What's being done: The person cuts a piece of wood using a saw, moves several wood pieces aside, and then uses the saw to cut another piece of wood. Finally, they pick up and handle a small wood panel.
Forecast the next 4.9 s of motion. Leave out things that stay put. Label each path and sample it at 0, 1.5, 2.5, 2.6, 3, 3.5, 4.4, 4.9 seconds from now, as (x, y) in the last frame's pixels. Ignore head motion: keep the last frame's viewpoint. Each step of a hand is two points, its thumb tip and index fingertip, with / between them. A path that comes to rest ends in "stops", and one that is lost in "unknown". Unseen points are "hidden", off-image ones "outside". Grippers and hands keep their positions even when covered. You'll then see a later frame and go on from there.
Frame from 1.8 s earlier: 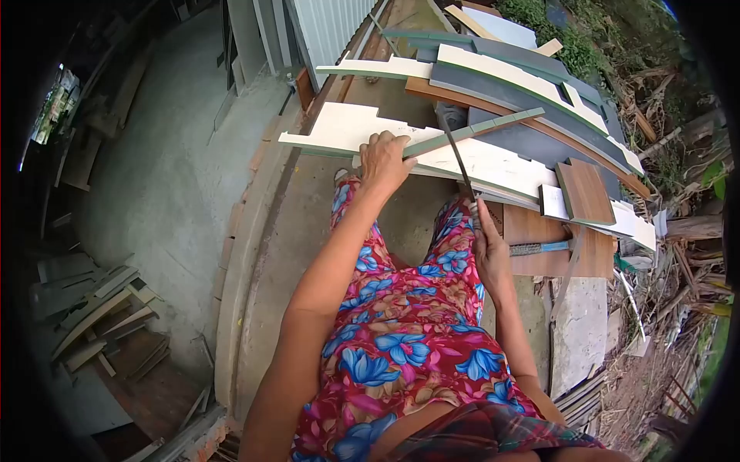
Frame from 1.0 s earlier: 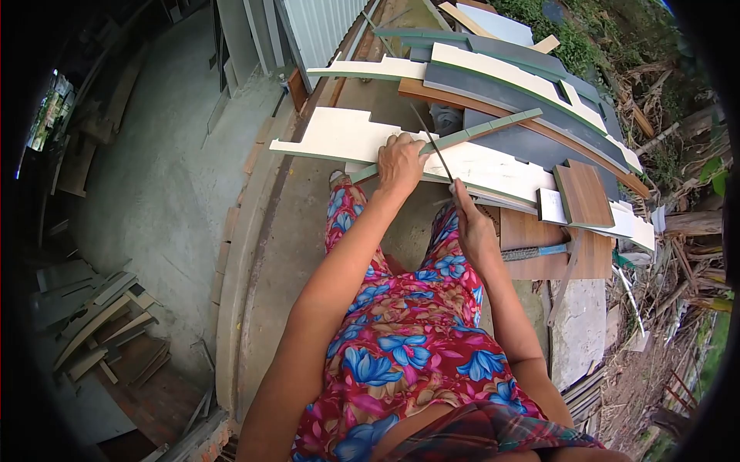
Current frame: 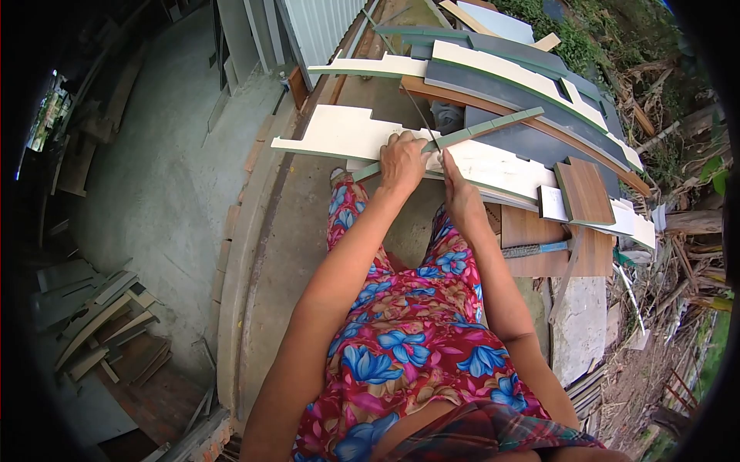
narrow wood strip with green edge: (446, 140) (426, 147) stops
thin saw-like blade with wrapped handle: (436, 143) (464, 181) (469, 191) (469, 190) (469, 193) (471, 196) (465, 203) (480, 187)
right hand: (450, 180)/(449, 150) (477, 231)/(480, 199) (483, 247)/(486, 216) (484, 247)/(487, 215) (484, 248)/(490, 218) (485, 254)/(491, 222) (475, 263)/(481, 230) (498, 246)/(500, 212)

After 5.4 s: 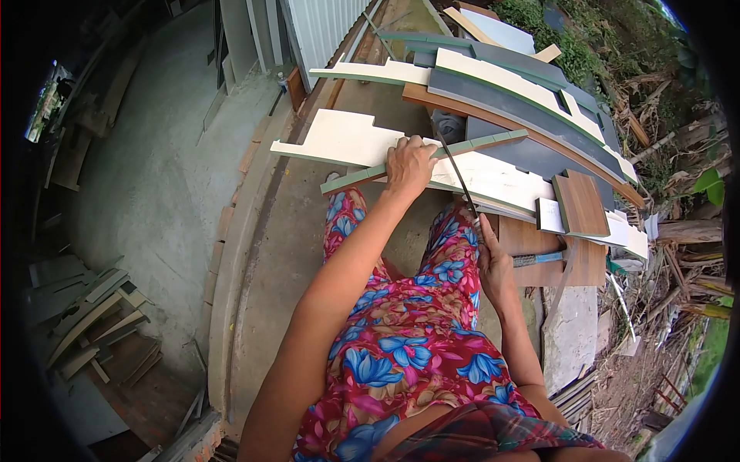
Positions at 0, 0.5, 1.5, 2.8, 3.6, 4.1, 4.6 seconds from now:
narrow wood strip with green edge: (424, 156) (424, 157) (424, 159) (414, 164) (416, 162) (428, 159) (488, 115)
thin saw-like blade with wrapped handle: (466, 191) (440, 137) (462, 185) (478, 196) (472, 181) (530, 224) (534, 214)
left hand: (434, 161)/(434, 147) (433, 162)/(433, 147) (434, 162)/(434, 150) (453, 163)/(449, 147) (452, 162)/(450, 149) (428, 167)/(426, 151) (463, 156)/(455, 133)
right hand: (483, 245)/(485, 215) (456, 173)/(454, 150) (480, 226)/(480, 196) (488, 242)/(494, 210) (481, 224)/(484, 197) (525, 281)/(542, 254) (528, 272)/(541, 250)

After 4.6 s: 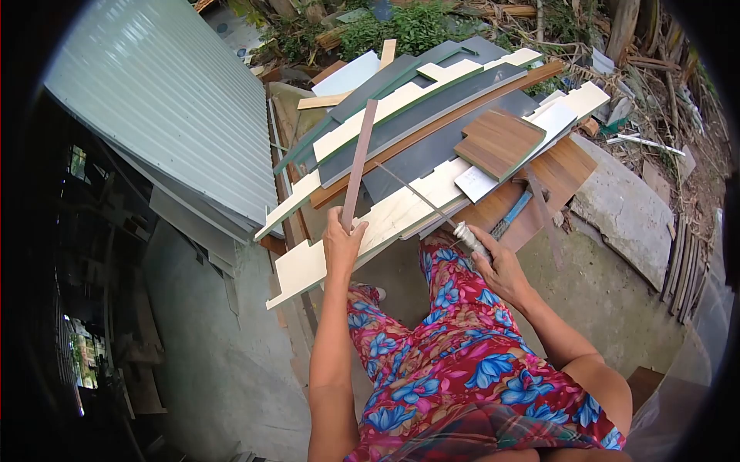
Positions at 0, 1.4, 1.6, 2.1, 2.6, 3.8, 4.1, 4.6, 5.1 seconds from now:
narrow wood strip with green edge: (356, 173) (434, 156) (434, 153) (434, 156) (427, 158) stops
thin saw-like blade with wrapped handle: (437, 210) (449, 210) (459, 208) (458, 178) (421, 151) (441, 125) (432, 124) (431, 126) (424, 131)
left hand: (361, 221)/(344, 211) (422, 185)/(416, 171) (425, 175)/(417, 157) (391, 208)/(390, 215) (316, 233)/(353, 217) (337, 266)/(342, 260) (340, 267)/(345, 262) (337, 272)/(341, 266) (339, 274)/(340, 268)
right hand: (475, 254)/(473, 226) (485, 254)/(483, 224) (492, 255)/(491, 226) (485, 227)/(485, 191) (442, 181)/(427, 158) (454, 141)/(444, 122) (450, 146)/(438, 131) (450, 158)/(436, 136) (443, 165)/(432, 143)

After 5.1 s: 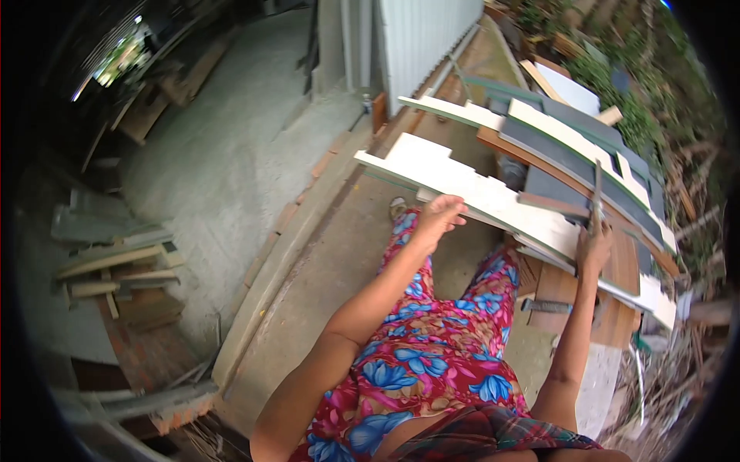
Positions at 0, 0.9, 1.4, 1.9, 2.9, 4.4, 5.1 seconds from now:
blue-handled claw hammer: (563, 308) (563, 308) (563, 308) (563, 308) (563, 308) (552, 322) (561, 310)
left hand: (460, 205)/(461, 201) (462, 192)/(464, 195) (465, 195)/(468, 197) (481, 210)/(482, 211) (525, 307)/(530, 285) (524, 346)/(519, 330) (528, 324)/(529, 305)
right hand: (584, 231)/(595, 211) (631, 437)/(649, 448) unknown

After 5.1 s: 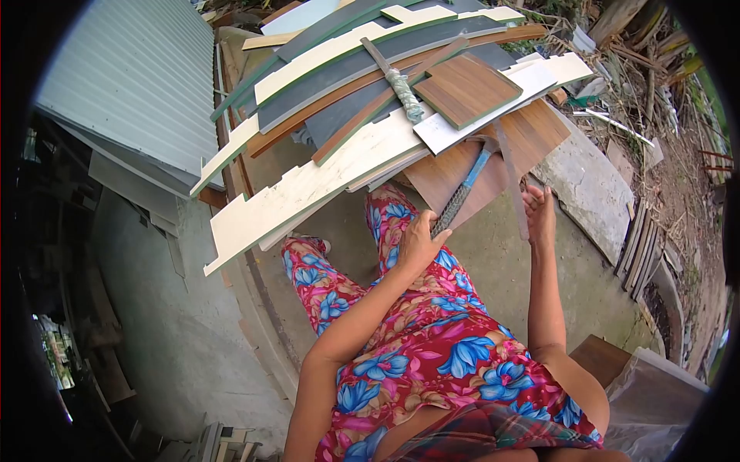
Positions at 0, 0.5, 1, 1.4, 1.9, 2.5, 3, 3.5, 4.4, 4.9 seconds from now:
narrow wood strip with green edge: (386, 96) (386, 96) (388, 93) (347, 128) (336, 155) (347, 150) stops
thin saw-like blade with wrapped handle: (394, 79) (394, 79) (386, 72) (392, 74) (326, 210) (328, 220) (320, 216) (297, 203) (348, 231) (339, 226)
left hand: (449, 232)/(433, 217) (342, 151)/(326, 133) (331, 153)/(319, 142) (298, 204)/(281, 196) (306, 231)/(293, 229) (320, 219)/(306, 217) stops
right hand: (547, 187)/(527, 187) (451, 115)/(453, 98) (401, 95)/(406, 76) (414, 116)/(403, 114) (372, 241)/(350, 210) (374, 246)/(344, 223) (366, 245)/(338, 220) (337, 221)/(312, 200) (399, 262)/(369, 235) (392, 259)/(362, 231)

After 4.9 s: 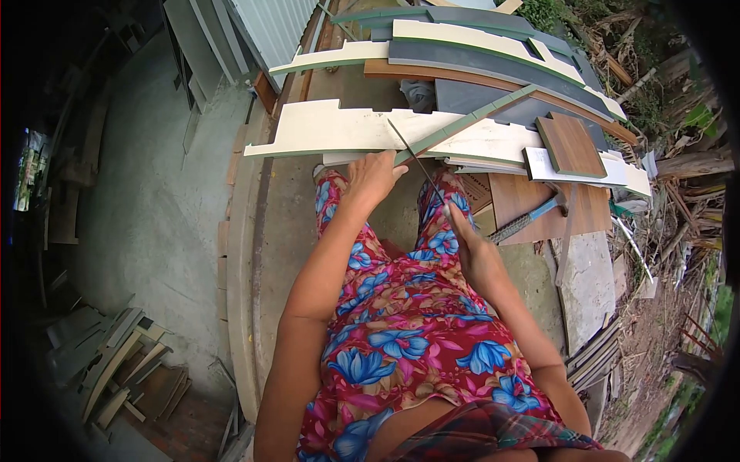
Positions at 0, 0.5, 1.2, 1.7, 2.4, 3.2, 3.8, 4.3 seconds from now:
narrow wood strip with green edge: (459, 125) (452, 125) (459, 122) (459, 124) (460, 125) (458, 125) (468, 136) (442, 130)
thin saw-like blade with wrapped handle: (435, 187) (476, 176) (446, 147) (465, 181) (463, 173) (431, 129) (479, 190) (485, 181)
left hand: (404, 169)/(388, 161) (396, 174)/(378, 165) (412, 160)/(390, 159) (411, 162)/(389, 159) (412, 164)/(391, 160) (411, 162)/(389, 158) (413, 169)/(390, 163) (389, 168)/(373, 149)
right hand: (462, 243)/(456, 204) (500, 235)/(498, 199) (471, 190)/(465, 156) (487, 236)/(486, 200) (486, 224)/(483, 191) (458, 165)/(450, 138) (502, 247)/(502, 210) (503, 235)/(504, 200)

